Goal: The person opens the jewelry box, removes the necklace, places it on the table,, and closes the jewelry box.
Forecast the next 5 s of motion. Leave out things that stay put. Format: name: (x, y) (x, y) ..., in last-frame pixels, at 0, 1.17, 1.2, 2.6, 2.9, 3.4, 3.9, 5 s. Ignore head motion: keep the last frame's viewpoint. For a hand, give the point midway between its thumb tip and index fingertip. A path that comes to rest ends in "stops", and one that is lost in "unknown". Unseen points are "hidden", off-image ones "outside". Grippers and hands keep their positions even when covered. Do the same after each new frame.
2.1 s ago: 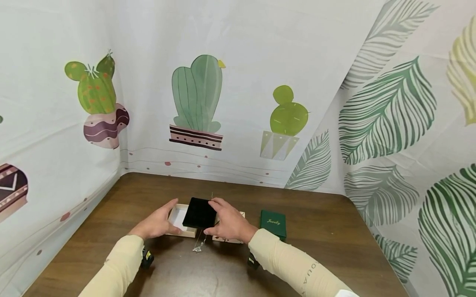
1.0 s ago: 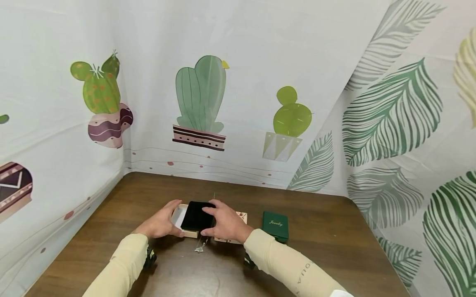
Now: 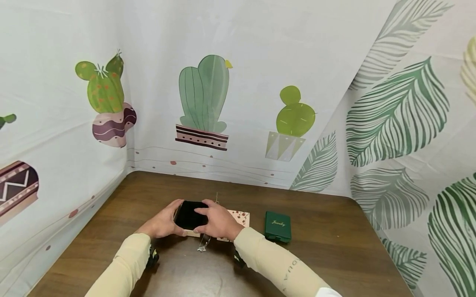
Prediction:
right hand: (196, 221) (194, 223) (194, 223) (194, 222) (195, 223) (195, 223) (208, 218) (239, 229)

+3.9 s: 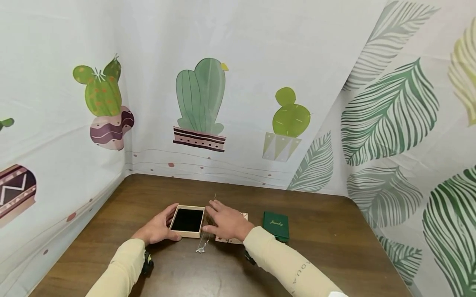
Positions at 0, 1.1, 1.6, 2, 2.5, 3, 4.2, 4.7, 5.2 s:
cream floral box lid: (232, 227) (233, 226) (232, 222) (229, 220) (221, 218) (211, 215) (190, 218) (187, 218) (185, 218)
right hand: (206, 219) (237, 229) (236, 225) (233, 223) (227, 222) (214, 219) (194, 221) (190, 220) (188, 221)

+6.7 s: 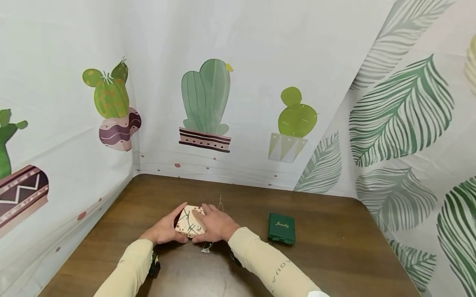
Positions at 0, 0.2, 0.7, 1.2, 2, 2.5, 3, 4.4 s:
left hand: (188, 223) (187, 222) (192, 217) (206, 206) (235, 207) unknown
right hand: (193, 226) (194, 226) (212, 223) (231, 219) (259, 221) (271, 224) (279, 228) (282, 230)

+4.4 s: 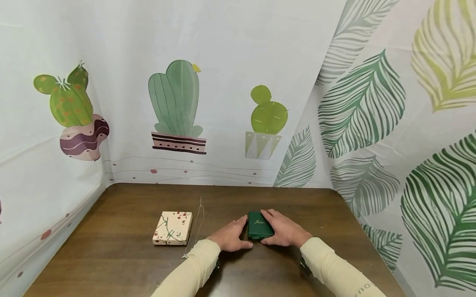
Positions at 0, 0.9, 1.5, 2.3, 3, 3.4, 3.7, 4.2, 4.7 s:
green box lid with gold lettering: (260, 224) (254, 222) (246, 219) (238, 217) (237, 213) (237, 215) (238, 214) (239, 213) (242, 214)
green jewelry box base: (259, 236) (253, 233) (246, 233) (236, 231) (234, 230) (233, 230) (232, 228) (231, 224) (230, 220)
left hand: (251, 231) (247, 224) (242, 219) (235, 218) stops
right hand: (263, 227) (257, 224) (250, 220) (239, 220) (239, 217) (240, 220) stops

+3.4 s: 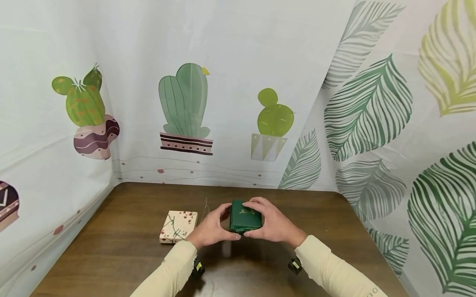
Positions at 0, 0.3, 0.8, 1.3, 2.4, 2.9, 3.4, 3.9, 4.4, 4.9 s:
green box lid with gold lettering: (245, 214) (246, 213) (247, 212) (249, 212) (260, 209) (262, 208) (263, 208) stops
green jewelry box base: (242, 228) (241, 227) (239, 223) (238, 218) (237, 216) (237, 216) (237, 219) (236, 224) (235, 226) (235, 228)
left hand: (239, 220) (239, 218) (239, 216) (239, 218) (234, 214) (234, 216) (234, 219) (233, 223) (232, 226) (231, 228)
right hand: (246, 220) (245, 220) (245, 218) (249, 218) (259, 215) (260, 214) stops

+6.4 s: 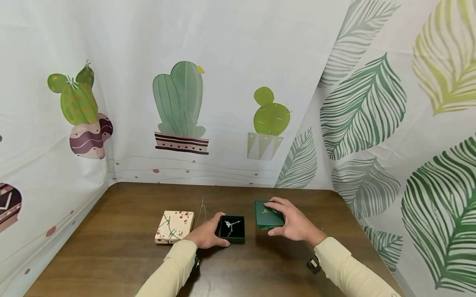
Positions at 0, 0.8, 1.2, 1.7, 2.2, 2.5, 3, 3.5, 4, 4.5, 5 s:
green box lid with gold lettering: (269, 214) (274, 225) (277, 228) stops
right hand: (268, 219) (273, 229) (276, 232) (275, 236) (274, 236) (274, 235) (272, 227) (258, 220) (243, 221) (235, 226) (232, 231)

